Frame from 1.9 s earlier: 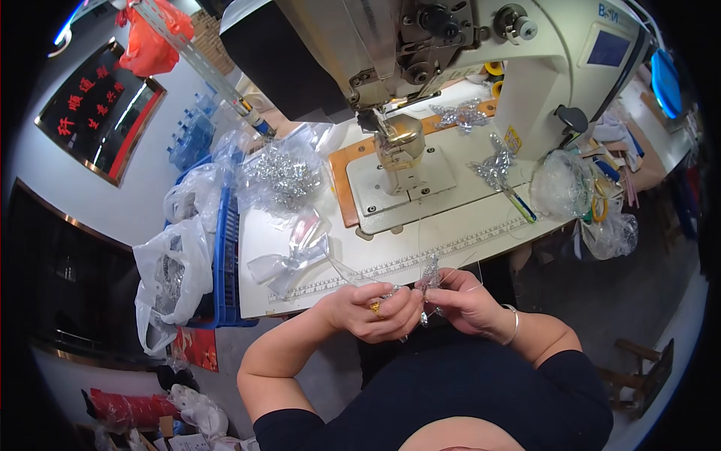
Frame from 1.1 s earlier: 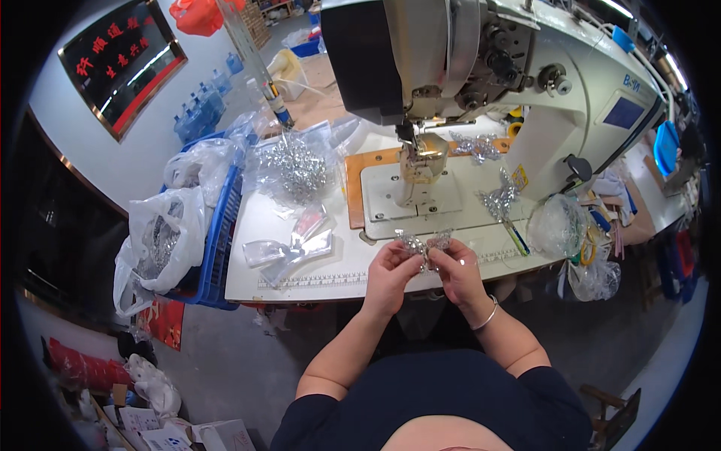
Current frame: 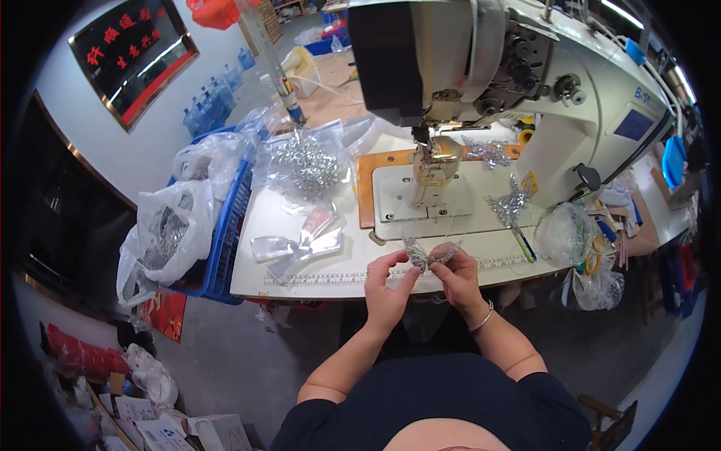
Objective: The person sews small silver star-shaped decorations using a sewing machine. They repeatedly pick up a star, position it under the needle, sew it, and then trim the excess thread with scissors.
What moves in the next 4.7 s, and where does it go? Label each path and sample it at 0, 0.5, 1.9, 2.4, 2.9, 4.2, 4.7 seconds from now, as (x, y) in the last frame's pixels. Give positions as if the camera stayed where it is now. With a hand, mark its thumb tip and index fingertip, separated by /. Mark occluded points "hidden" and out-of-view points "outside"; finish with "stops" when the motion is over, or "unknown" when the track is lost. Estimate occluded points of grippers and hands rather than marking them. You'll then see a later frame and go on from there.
silver rhinestone bow with clear plastic backing: (426, 258) (424, 255) (415, 250) (417, 255) (415, 253) (414, 260) (420, 296)
left hand: (415, 270)/(402, 260) (398, 266)/(391, 252) (407, 254)/(406, 249) (390, 252)/(408, 244) (388, 253)/(405, 251) (388, 257)/(406, 252) (414, 296)/(413, 290)
right hand: (432, 267)/(434, 256) (433, 263)/(433, 250) (423, 257)/(430, 251) (428, 253)/(429, 252) (431, 248)/(428, 248) (426, 259)/(429, 258) (430, 293)/(432, 291)

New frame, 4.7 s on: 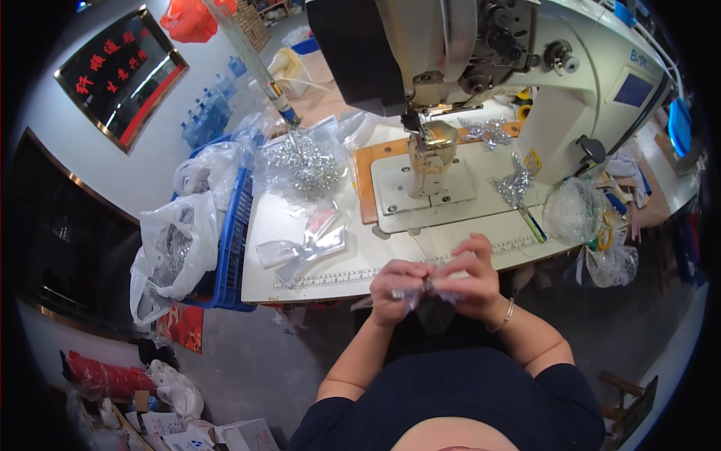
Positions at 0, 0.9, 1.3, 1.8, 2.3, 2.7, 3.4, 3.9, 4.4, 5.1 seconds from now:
silver rhinestone bow with clear plastic backing: (427, 288) (423, 324) (425, 327) (430, 326) (435, 324) (426, 295) (405, 268) (408, 263) (415, 259) (416, 275)
left hand: (422, 288)/(419, 282) (410, 338)/(415, 341) (396, 331)/(413, 344) (407, 332)/(419, 341) (419, 341)/(427, 328) (422, 302)/(417, 289) (398, 273)/(394, 263) (402, 269)/(399, 264) (388, 269)/(406, 260) (361, 239)/(404, 244)
right hand: (438, 284)/(439, 282) (444, 318)/(443, 331) (442, 325)/(446, 335) (443, 326)/(449, 335) (442, 318)/(450, 328) (435, 294)/(439, 283) (429, 282)/(419, 252) (422, 267)/(420, 253) (423, 262)/(425, 250) (442, 290)/(433, 287)

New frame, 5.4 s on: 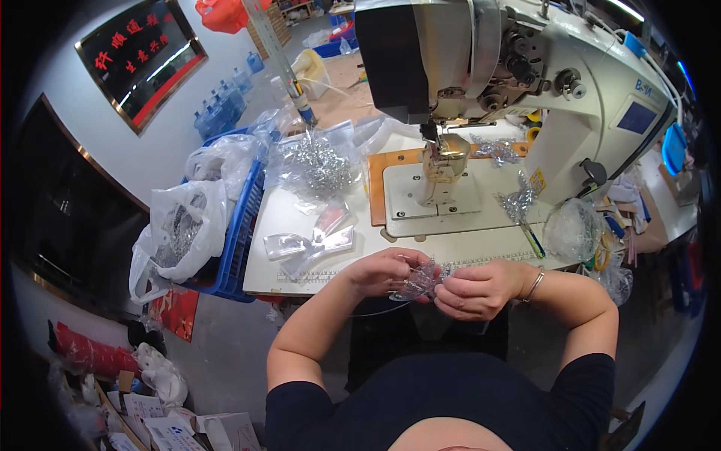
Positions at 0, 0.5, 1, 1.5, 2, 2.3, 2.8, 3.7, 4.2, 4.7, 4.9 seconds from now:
silver rhinestone bow with clear plastic backing: (430, 281) (438, 278) (409, 250) (412, 247) (406, 240) (408, 239) (416, 238) (436, 176) (438, 160) (434, 153) (434, 155)
left hand: (404, 269)/(437, 269) (428, 286)/(430, 268) (405, 255)/(395, 242) (408, 253)/(397, 242) (405, 245)/(393, 237) (410, 245)/(398, 236) (412, 246)/(407, 235) (432, 171)/(432, 170) (432, 150)/(425, 145) (425, 147)/(423, 139) (425, 149)/(424, 140)
right hand: (457, 302)/(448, 297) (457, 300)/(448, 294) (468, 245)/(454, 224) (440, 277)/(430, 241) (418, 253)/(426, 245) (420, 244)/(423, 232) (426, 243)/(426, 238) (450, 172)/(459, 176) (452, 149)/(455, 158) stops

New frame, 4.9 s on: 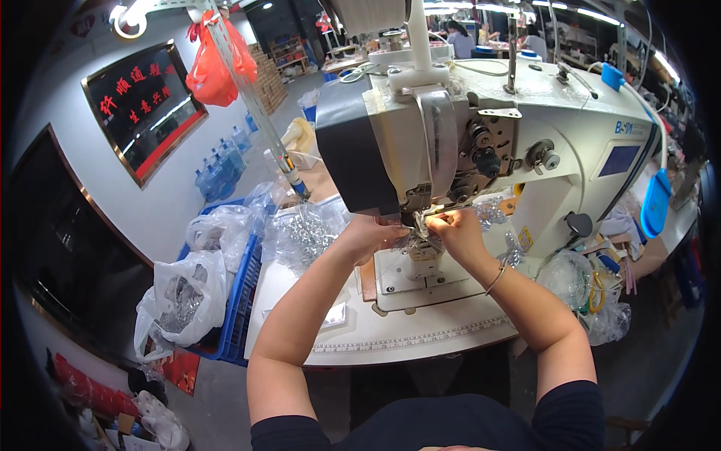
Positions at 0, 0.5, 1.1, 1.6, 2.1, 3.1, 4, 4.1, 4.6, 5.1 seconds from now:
silver rhinestone bow with clear plastic backing: (417, 233) (417, 233) (420, 233) (418, 233) (416, 296) (408, 312) (414, 329) (415, 328) (415, 330) (421, 333)
green and blue thread snips: hidden hidden hidden hidden hidden (428, 312) (434, 331) (435, 330) (435, 329) (438, 319)
left hand: (407, 229)/(406, 219) (407, 229)/(405, 220) (409, 230)/(407, 216) (408, 229)/(405, 219) (405, 306)/(403, 282) (405, 326)/(394, 304) (407, 348)/(416, 343) (409, 349)/(418, 344) (412, 351)/(419, 348) (415, 354)/(422, 350)
right hand: (433, 220)/(442, 230) (434, 221)/(445, 231) (429, 213)/(439, 222) (432, 216)/(437, 221) (483, 285)/(484, 270) (432, 319)/(434, 304) (442, 341)/(441, 329) (441, 340)/(439, 329) (442, 339)/(440, 326) (440, 335)/(441, 321)

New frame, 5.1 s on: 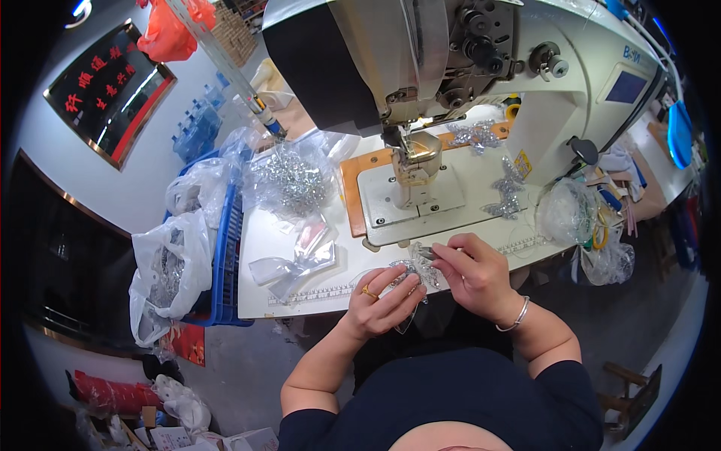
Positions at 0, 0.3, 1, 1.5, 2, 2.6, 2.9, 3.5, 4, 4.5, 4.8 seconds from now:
silver rhinestone bow with clear plastic backing: (418, 269) (413, 267) (414, 266) (415, 269) (413, 264) (411, 265) (409, 266) (417, 281) (418, 282) (418, 300) (418, 300)
green and blue thread snips: (437, 253) (438, 268) (443, 271) (441, 264) (447, 271) (433, 269) (433, 267) (446, 275) (453, 267) (446, 283) (446, 282)
left hand: (414, 293)/(421, 289) (410, 292)/(418, 286) (410, 291)/(418, 287) (412, 294)/(422, 288) (407, 287)/(416, 281) (411, 288)/(420, 282) (410, 290)/(419, 285) (409, 297)/(412, 296) (408, 292)/(402, 292) (405, 305)/(399, 303) (404, 301)/(399, 301)
right hand: (439, 270)/(440, 255) (446, 278)/(442, 265) (434, 279)/(436, 261) (430, 270)/(431, 262) (447, 281)/(445, 261) (440, 280)/(437, 267) (438, 278)/(436, 267) (445, 279)/(441, 271) (453, 273)/(446, 266) (448, 294)/(438, 288) (444, 296)/(438, 290)

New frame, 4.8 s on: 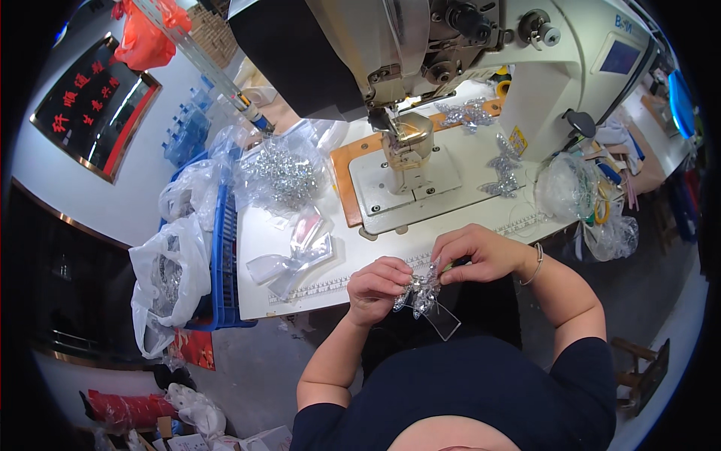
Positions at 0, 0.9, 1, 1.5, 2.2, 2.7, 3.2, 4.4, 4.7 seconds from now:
silver rhinestone bow with clear plastic backing: (420, 288) (397, 244) (396, 243) (415, 276) (395, 252) (414, 244) (415, 252) (410, 257) (407, 257)
green and blue thread snips: (448, 267) (487, 219) stops
left hand: (406, 290)/(400, 290) (393, 260)/(383, 244) (394, 259)/(382, 245) (394, 277)/(402, 255) (386, 264)/(378, 251) (420, 283)/(424, 274) (407, 266)/(397, 237) (392, 262)/(379, 240) (389, 263)/(377, 241)
right hand: (447, 282)/(440, 276) (461, 248)/(459, 232) (444, 262)/(439, 250) (419, 271)/(424, 267) (435, 255)/(422, 249) (439, 244)/(416, 232) (433, 250)/(421, 246) (426, 244)/(415, 248) (424, 244)/(412, 247)

